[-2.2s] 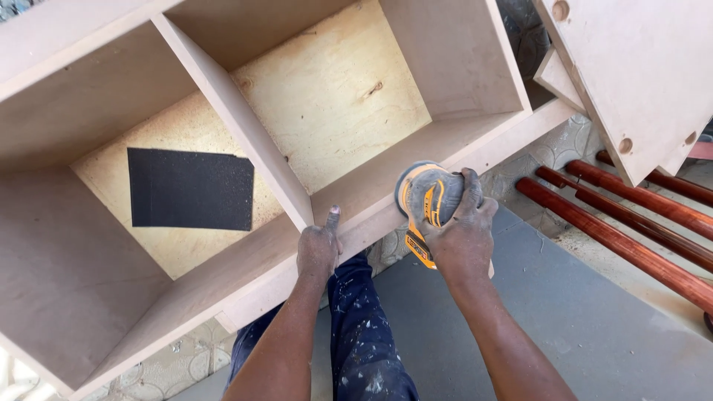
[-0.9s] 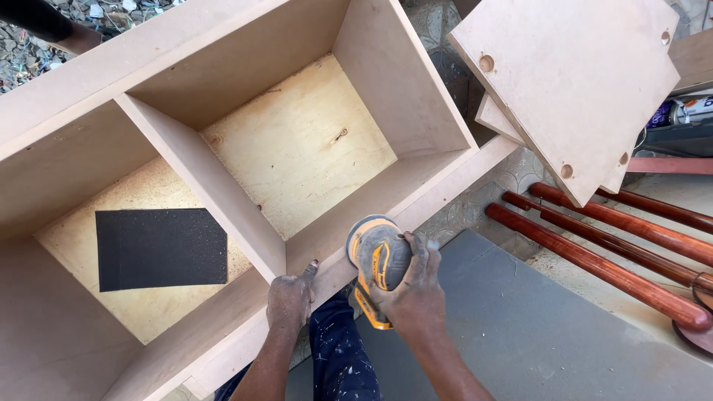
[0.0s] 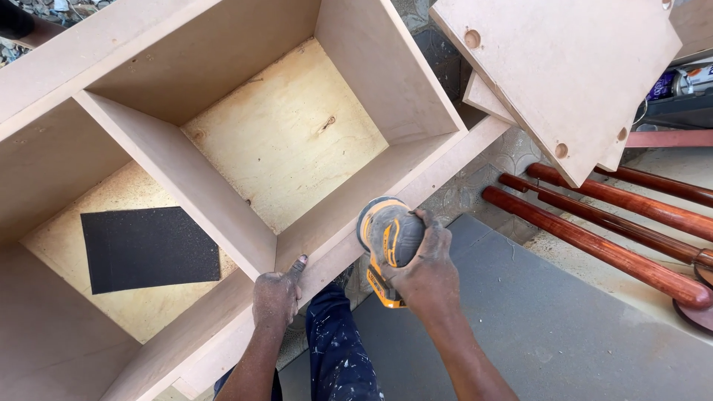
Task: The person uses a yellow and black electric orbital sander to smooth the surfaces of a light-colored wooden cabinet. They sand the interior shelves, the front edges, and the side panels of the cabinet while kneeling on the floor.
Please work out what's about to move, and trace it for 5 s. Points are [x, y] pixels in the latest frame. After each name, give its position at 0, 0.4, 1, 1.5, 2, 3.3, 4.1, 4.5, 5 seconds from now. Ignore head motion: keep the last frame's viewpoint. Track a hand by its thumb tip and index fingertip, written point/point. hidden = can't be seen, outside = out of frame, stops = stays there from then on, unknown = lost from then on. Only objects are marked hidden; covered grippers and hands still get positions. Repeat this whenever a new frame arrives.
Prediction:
yellow and black orbital sander: [389, 238] [365, 260] [365, 264] [394, 248] [361, 261] [394, 229] [416, 209] [419, 208] [415, 213]
left hand: [303, 256]/[296, 296] [306, 258]/[295, 295] [312, 267]/[295, 300] [305, 269]/[296, 299] [287, 255]/[296, 300] [288, 253]/[289, 292] [353, 224]/[326, 224] [343, 228]/[332, 222] [324, 245]/[315, 239]
right hand: [378, 266]/[425, 209] [354, 284]/[394, 229] [352, 292]/[397, 236] [384, 277]/[422, 224] [363, 291]/[381, 229] [390, 254]/[423, 193] [405, 236]/[446, 174] [408, 235]/[451, 176] [405, 235]/[450, 183]

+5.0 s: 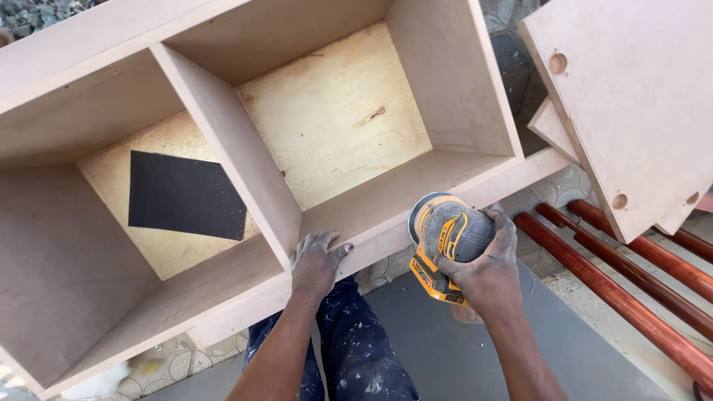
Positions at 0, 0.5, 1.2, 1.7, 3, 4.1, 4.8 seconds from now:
yellow and black orbital sander: [448, 236] [433, 241] [390, 259] [465, 214] [409, 231] [442, 235] [485, 216]
left hand: [349, 245]/[339, 236] [333, 253]/[339, 242] [321, 243]/[327, 232] [329, 235]/[333, 237] [344, 231]/[333, 228] [372, 230]/[350, 234] [388, 204]/[373, 215]
right hand: [434, 257]/[489, 212] [417, 257]/[475, 215] [383, 300]/[420, 230] [457, 233]/[510, 181] [392, 252]/[455, 211] [426, 253]/[488, 215] [469, 234]/[532, 201]

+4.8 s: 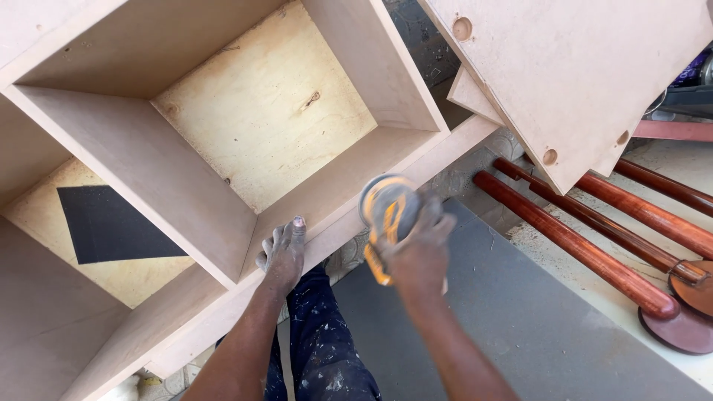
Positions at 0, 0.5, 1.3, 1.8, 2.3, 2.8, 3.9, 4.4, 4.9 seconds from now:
yellow and black orbital sander: [391, 217] [441, 174] [452, 165] [430, 187] [457, 164] [457, 160] [376, 231] [320, 265] [402, 207]
left hand: [298, 215]/[296, 223] [311, 216]/[304, 218] [338, 215]/[321, 203] [345, 214]/[337, 194] [349, 196]/[338, 195] [346, 192]/[336, 198] [251, 250]/[265, 251] [259, 256]/[264, 246] [254, 258]/[265, 248]
right hand: [378, 237]/[434, 195] [425, 194]/[491, 145] [437, 174]/[504, 133] [411, 202]/[475, 160] [439, 176]/[507, 134] [441, 172]/[506, 130] [354, 246]/[422, 206] [313, 288]/[355, 233] [402, 227]/[447, 166]

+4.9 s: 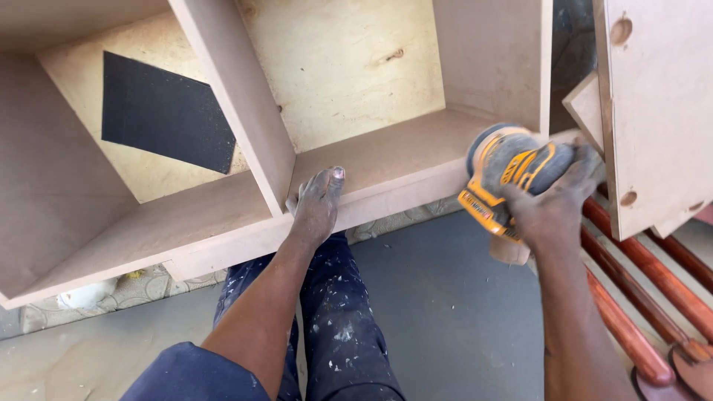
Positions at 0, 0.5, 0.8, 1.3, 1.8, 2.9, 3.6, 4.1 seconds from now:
yellow and black orbital sander: [513, 172] [428, 184] [398, 198] [310, 250] [436, 199] [350, 230] [331, 239] [500, 163]
left hand: [339, 174]/[337, 174] [323, 166]/[324, 163] [334, 217]/[331, 185] [307, 288]/[293, 260] [465, 217]/[439, 186] [369, 256]/[351, 224] [324, 273]/[320, 254] [533, 184]/[498, 165]
right hand: [503, 191]/[585, 141] [411, 206]/[473, 147] [383, 223]/[438, 162] [311, 287]/[317, 240] [433, 216]/[478, 173] [354, 255]/[374, 204] [327, 278]/[328, 226] [528, 185]/[546, 130]

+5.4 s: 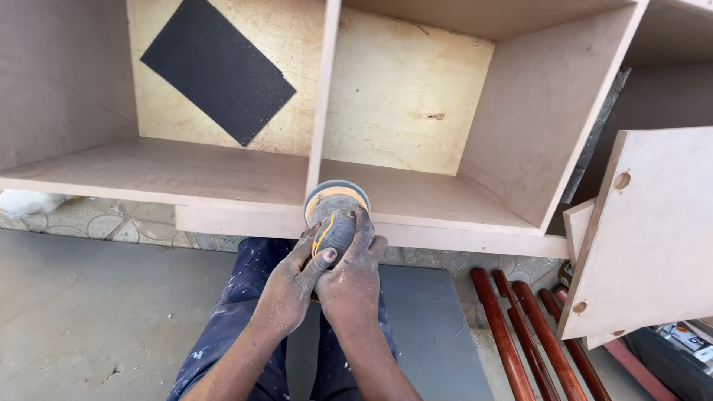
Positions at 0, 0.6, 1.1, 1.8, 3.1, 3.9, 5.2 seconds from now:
yellow and black orbital sander: [338, 223] [543, 252] [462, 218] [385, 245] [305, 239] [509, 227] [357, 230]
left hand: [330, 255]/[318, 229] [538, 270]/[516, 255] [496, 281]/[445, 239] [396, 310]/[361, 269] [317, 297]/[287, 268] [490, 273]/[479, 239] [344, 275]/[328, 241]
right hand: [329, 256]/[363, 209] [518, 271]/[583, 236] [444, 217]/[471, 166] [379, 269]/[426, 213] [279, 277]/[322, 222] [490, 237]/[558, 218] [328, 265]/[392, 220]

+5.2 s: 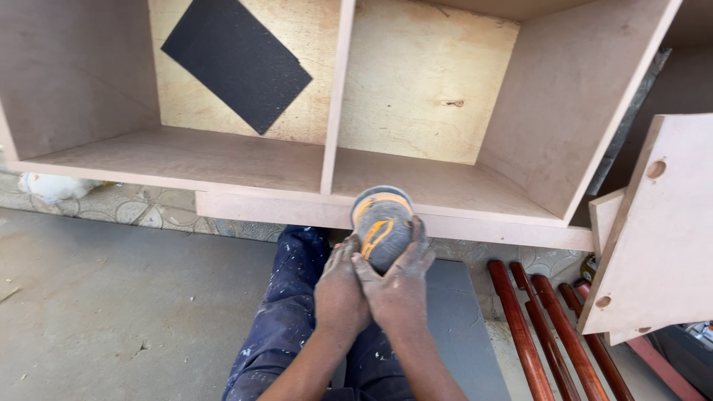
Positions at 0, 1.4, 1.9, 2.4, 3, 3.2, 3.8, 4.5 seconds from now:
yellow and black orbital sander: [383, 227] [515, 246] [429, 243] [452, 229] [407, 214] [396, 215] [356, 221] [505, 225]
left hand: [370, 273]/[353, 239] [499, 277]/[477, 247] [421, 279]/[402, 252] [444, 265]/[424, 231] [397, 246]/[384, 219] [382, 246]/[371, 218] [352, 263]/[336, 232] [502, 273]/[474, 226]
right hand: [355, 263]/[420, 217] [493, 266]/[552, 233] [405, 271]/[458, 224] [424, 243]/[487, 210] [380, 233]/[444, 198] [366, 239]/[431, 202] [328, 250]/[383, 203] [484, 244]/[546, 222]

